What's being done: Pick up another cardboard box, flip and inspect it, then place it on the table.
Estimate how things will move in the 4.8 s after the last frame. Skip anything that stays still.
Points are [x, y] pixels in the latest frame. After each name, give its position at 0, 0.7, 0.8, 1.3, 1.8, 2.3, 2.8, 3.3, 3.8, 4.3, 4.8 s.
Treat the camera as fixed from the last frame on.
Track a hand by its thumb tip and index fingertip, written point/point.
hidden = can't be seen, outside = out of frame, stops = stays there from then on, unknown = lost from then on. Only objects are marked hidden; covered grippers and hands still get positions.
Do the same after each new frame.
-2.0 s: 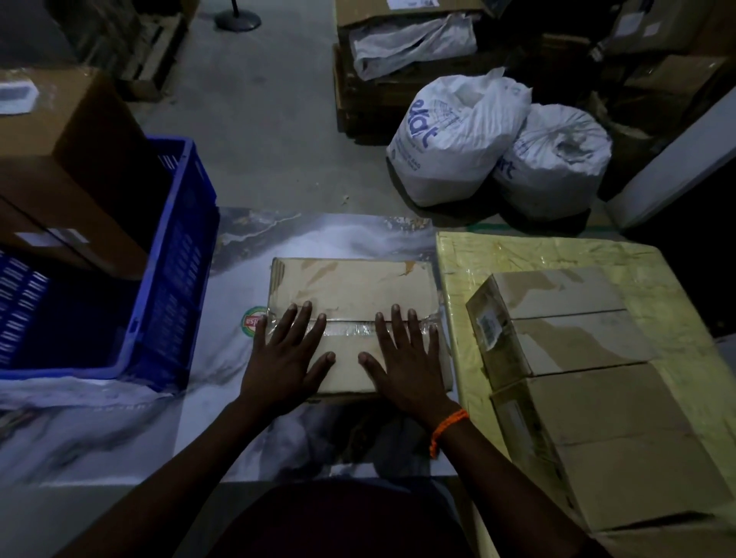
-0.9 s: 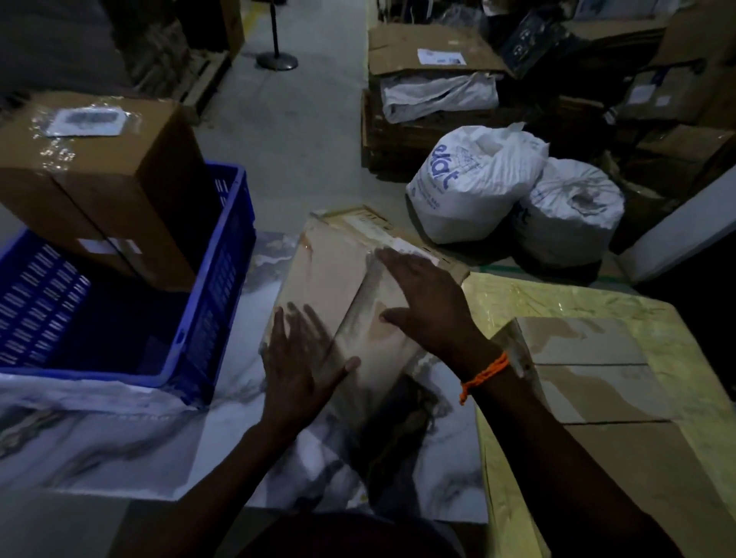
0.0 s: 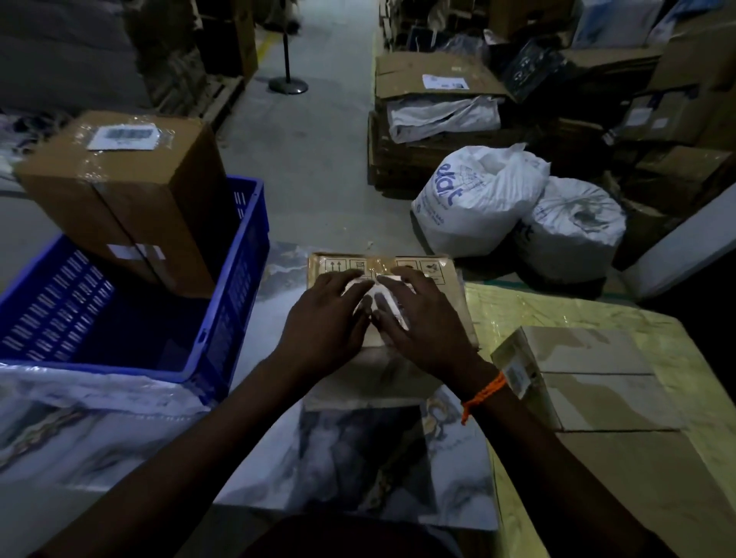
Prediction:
worn cardboard box with pale torn top: [382, 322] [384, 327] [388, 328] [384, 326] [407, 294] [387, 344] [384, 359] [389, 336] [413, 325] [411, 340] [409, 339]
left hand: [367, 309]/[367, 284] [367, 349]/[376, 323] [364, 350]/[373, 332] [361, 317]/[350, 285] [371, 290]/[340, 248] [334, 363]/[322, 360] [343, 330]/[320, 313] [357, 294]/[334, 280] [332, 279]/[352, 291] [342, 321]/[330, 319] [398, 313]/[400, 299]
right hand: [379, 305]/[381, 281] [416, 333]/[410, 326] [423, 341]/[421, 338] [430, 311]/[446, 291] [462, 263]/[475, 263] [421, 385]/[440, 371] [422, 344]/[435, 335] [431, 298]/[443, 299] [507, 316]/[486, 320] [503, 352]/[492, 350] [416, 308]/[418, 291]

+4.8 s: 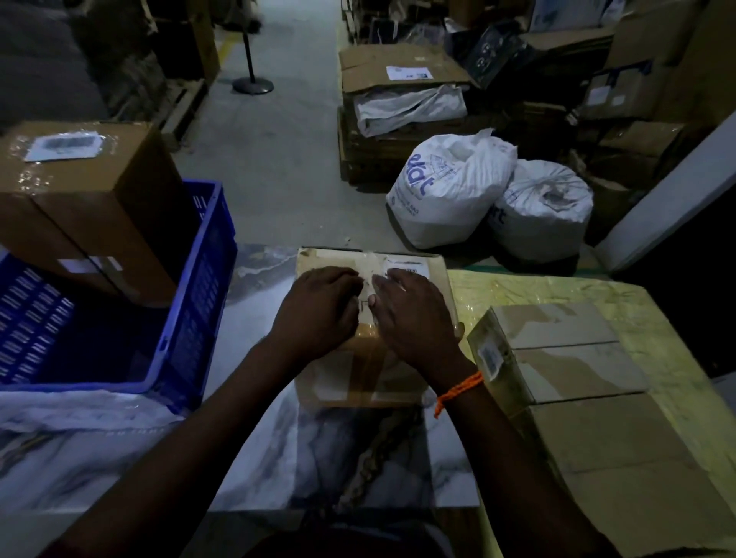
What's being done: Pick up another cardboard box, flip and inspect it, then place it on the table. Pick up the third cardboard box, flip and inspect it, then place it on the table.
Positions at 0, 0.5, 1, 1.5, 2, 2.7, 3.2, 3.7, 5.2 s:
worn cardboard box with pale torn top: [370, 327] [372, 321] [372, 321] [370, 300] [352, 318] [328, 295] [280, 260] [269, 251] [269, 264]
left hand: [356, 301]/[358, 287] [352, 326]/[355, 310] [342, 318]/[342, 293] [326, 287]/[314, 258] [316, 358]/[278, 307] [289, 356]/[304, 322] [268, 318]/[257, 290] [268, 309]/[244, 276] outside
right hand: [374, 295]/[378, 279] [394, 333]/[395, 314] [412, 319]/[420, 303] [411, 269]/[427, 263] [384, 339]/[418, 322] [364, 367]/[348, 315] [297, 331]/[291, 277] [269, 315]/[277, 269] outside

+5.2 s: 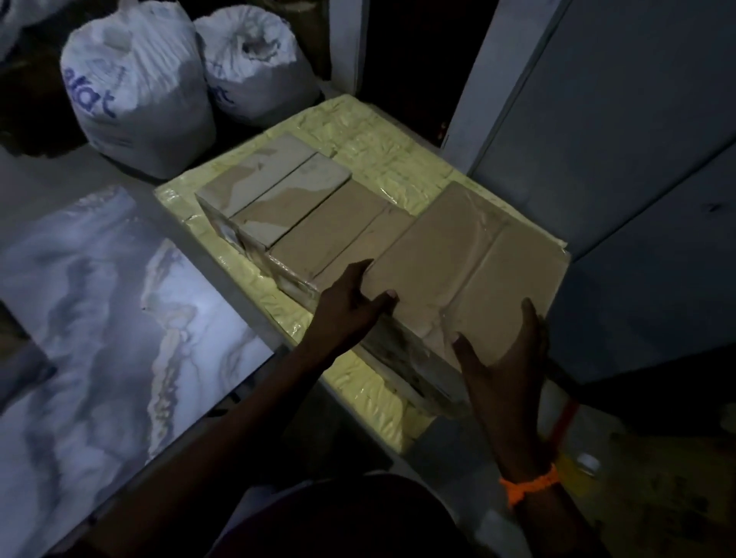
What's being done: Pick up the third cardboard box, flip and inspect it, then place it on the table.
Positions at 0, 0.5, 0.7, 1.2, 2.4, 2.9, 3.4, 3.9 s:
brown PICO cardboard box: [460, 293] [233, 249] [93, 335] [42, 392] [88, 370] [28, 312] [28, 323] [63, 300]
left hand: [394, 288]/[371, 256] [148, 313]/[126, 303] [36, 391]/[13, 379] [45, 486]/[2, 477] outside outside outside outside
right hand: [458, 339]/[525, 300] [270, 314]/[320, 234] [138, 375]/[169, 277] [106, 411]/[109, 336] [83, 303]/[103, 276] [59, 235]/[84, 212] [109, 245]/[124, 247] [139, 233]/[155, 233]

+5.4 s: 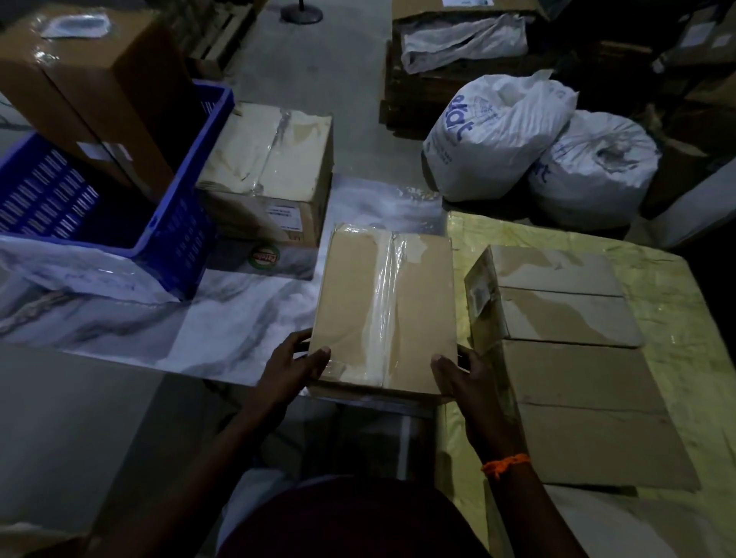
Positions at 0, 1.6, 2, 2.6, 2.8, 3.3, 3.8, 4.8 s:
brown PICO cardboard box: [385, 313] [420, 272] [383, 271] [326, 270] [304, 272] [336, 307] [340, 305] [381, 316]
left hand: [326, 345]/[319, 330] [324, 252]/[338, 263] unknown
right hand: [435, 356]/[445, 345] [511, 277]/[493, 274] unknown

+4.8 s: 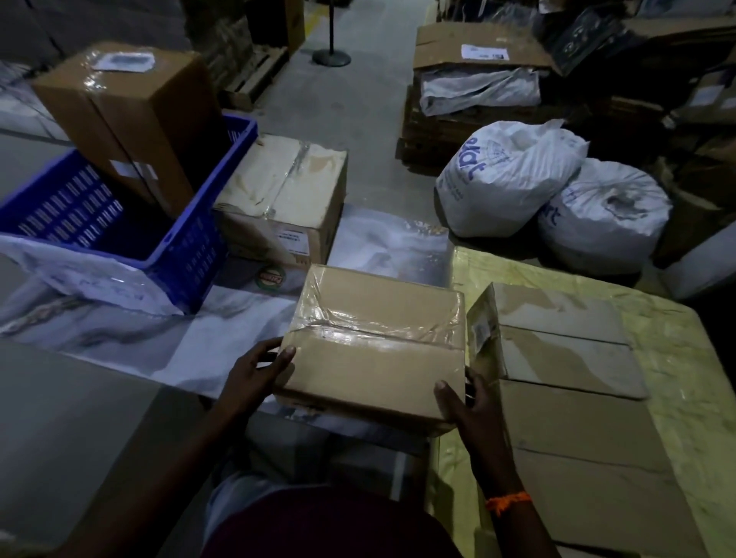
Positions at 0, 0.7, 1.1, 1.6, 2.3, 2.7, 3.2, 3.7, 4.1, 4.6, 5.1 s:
brown PICO cardboard box: [376, 345] [374, 345] [381, 332] [375, 310] [373, 312] [372, 312] [372, 311] [372, 315] [371, 317] [360, 344] [363, 343]
left hand: [295, 344]/[289, 337] [329, 305]/[314, 288] [311, 281]/[293, 272] [292, 292]/[280, 291] [324, 313]/[322, 285] [354, 310]/[354, 299] [328, 328]/[336, 297] [334, 316]/[309, 266] [316, 303]/[297, 271] [276, 313]/[277, 311] [295, 352]/[275, 333]
right hand: [439, 384]/[452, 366] [441, 317]/[444, 315] [464, 303]/[476, 299] [459, 326]/[469, 316] [421, 327]/[438, 304] [371, 310]/[375, 291] [391, 335]/[403, 300] [397, 315]/[441, 278] [431, 304]/[442, 302] [436, 347]/[440, 339] [418, 374]/[443, 360]

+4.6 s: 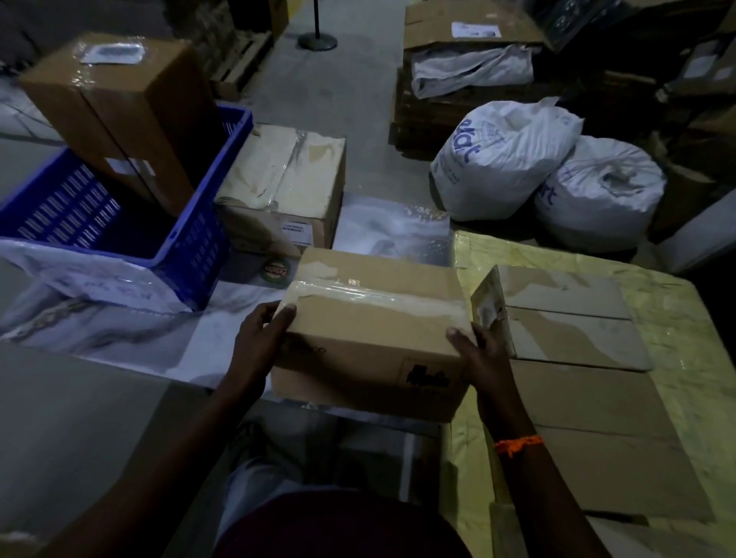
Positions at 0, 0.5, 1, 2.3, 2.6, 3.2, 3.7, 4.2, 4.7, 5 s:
brown PICO cardboard box: [374, 331] [375, 330] [377, 331] [386, 319] [392, 286] [382, 297] [380, 304] stops
left hand: [289, 305]/[289, 303] [309, 342]/[287, 324] [345, 330]/[348, 303] [337, 297]/[312, 279] [315, 272]/[299, 262] [296, 294]/[288, 291] [366, 295]/[368, 278] [368, 302]/[369, 282] [352, 302]/[340, 264] [353, 293]/[322, 253]
right hand: [449, 330]/[451, 323] [431, 357]/[454, 343] [390, 328]/[410, 299] [439, 303]/[468, 293] [474, 282]/[486, 277] [476, 310]/[472, 309] [392, 298]/[400, 275] [392, 306]/[401, 276] [404, 310]/[432, 271] [409, 300]/[461, 266]

